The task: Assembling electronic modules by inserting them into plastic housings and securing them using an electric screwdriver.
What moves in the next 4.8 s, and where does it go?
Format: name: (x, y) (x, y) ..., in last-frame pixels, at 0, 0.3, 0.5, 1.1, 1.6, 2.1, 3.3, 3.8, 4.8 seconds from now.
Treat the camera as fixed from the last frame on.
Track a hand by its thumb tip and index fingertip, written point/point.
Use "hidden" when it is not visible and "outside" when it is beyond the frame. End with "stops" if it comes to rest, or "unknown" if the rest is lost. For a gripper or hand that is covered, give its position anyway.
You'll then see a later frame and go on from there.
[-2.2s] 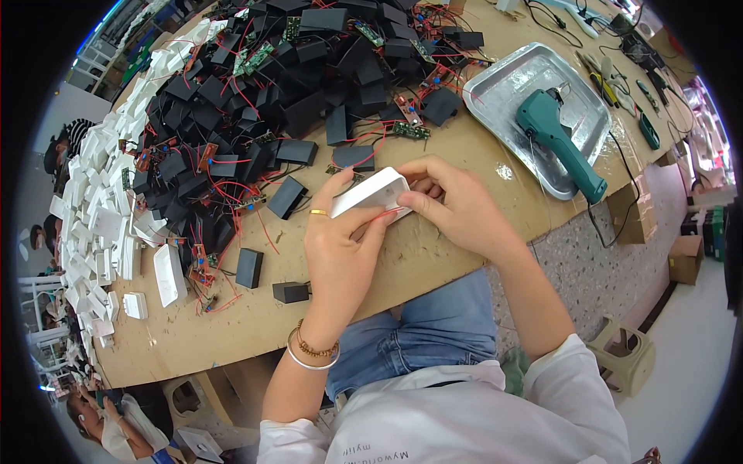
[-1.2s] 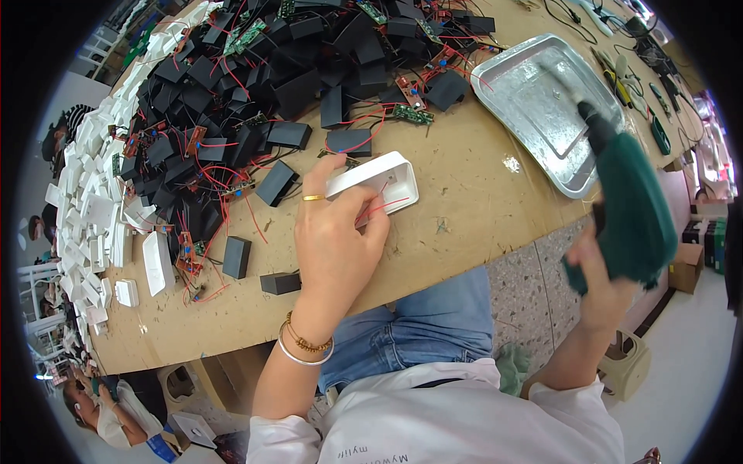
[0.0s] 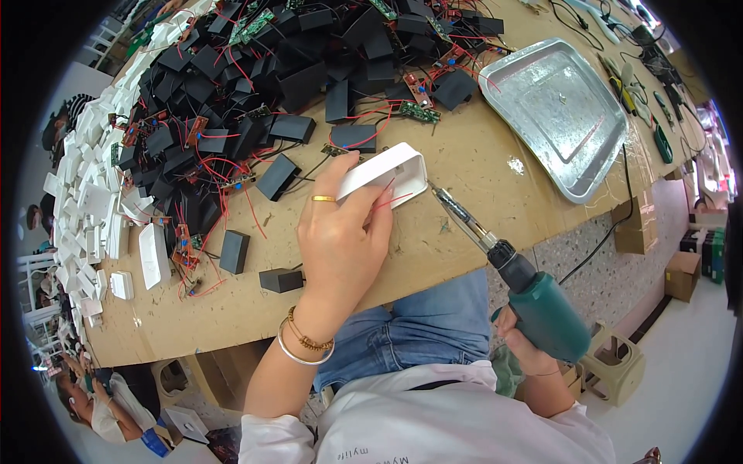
green soldering gun: (536, 304) (533, 299) (531, 300) (509, 285) (504, 274) (505, 269) (511, 272) (517, 278) (536, 295)
right hand: (499, 332)/(502, 322) (493, 327)/(497, 317) (491, 327)/(496, 317) (478, 315)/(485, 292) (472, 313)/(479, 296) (476, 309)/(480, 301) (484, 311)/(487, 298) (488, 320)/(494, 281) (495, 333)/(505, 290)

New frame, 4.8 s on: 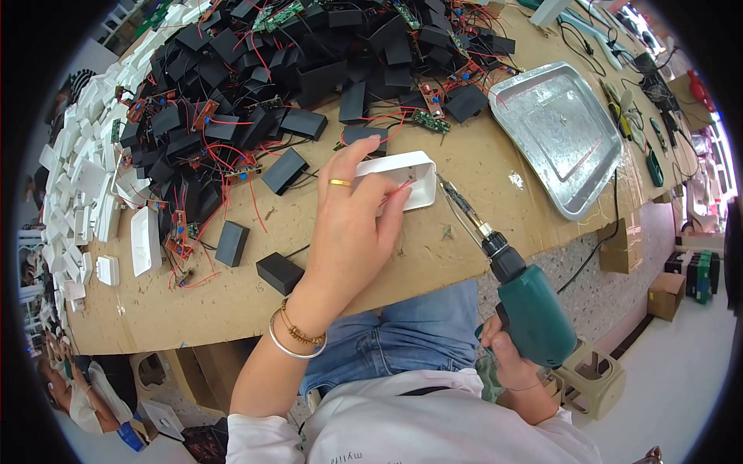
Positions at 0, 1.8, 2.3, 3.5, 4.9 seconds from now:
green soldering gun: (529, 304) (505, 292) (499, 281) (502, 279) (504, 277)
left hand: (400, 199)/(391, 192) (393, 186)/(392, 183) (393, 185)/(392, 181) unknown
right hand: (488, 339)/(498, 299) (465, 324)/(472, 318) (464, 316)/(472, 289) (467, 315)/(471, 308) (467, 317)/(475, 283)

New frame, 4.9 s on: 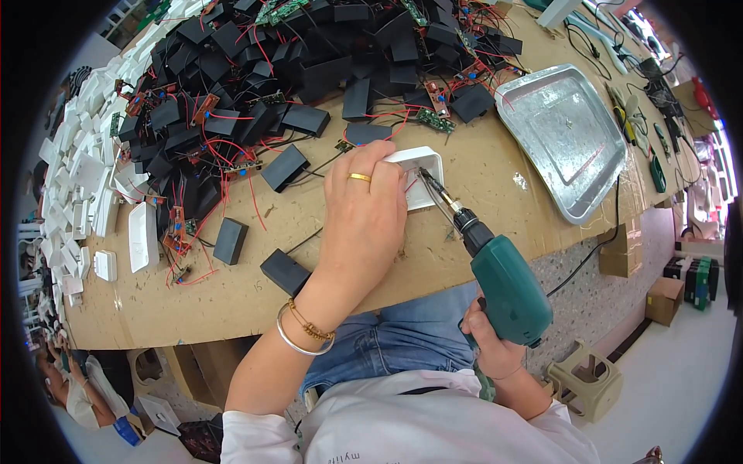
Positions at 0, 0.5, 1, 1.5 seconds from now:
green soldering gun: (505, 280) (510, 284) (534, 318) (574, 148)
right hand: (467, 319)/(476, 285) (473, 321)/(480, 286) (484, 345)/(497, 304) (578, 184)/(596, 157)

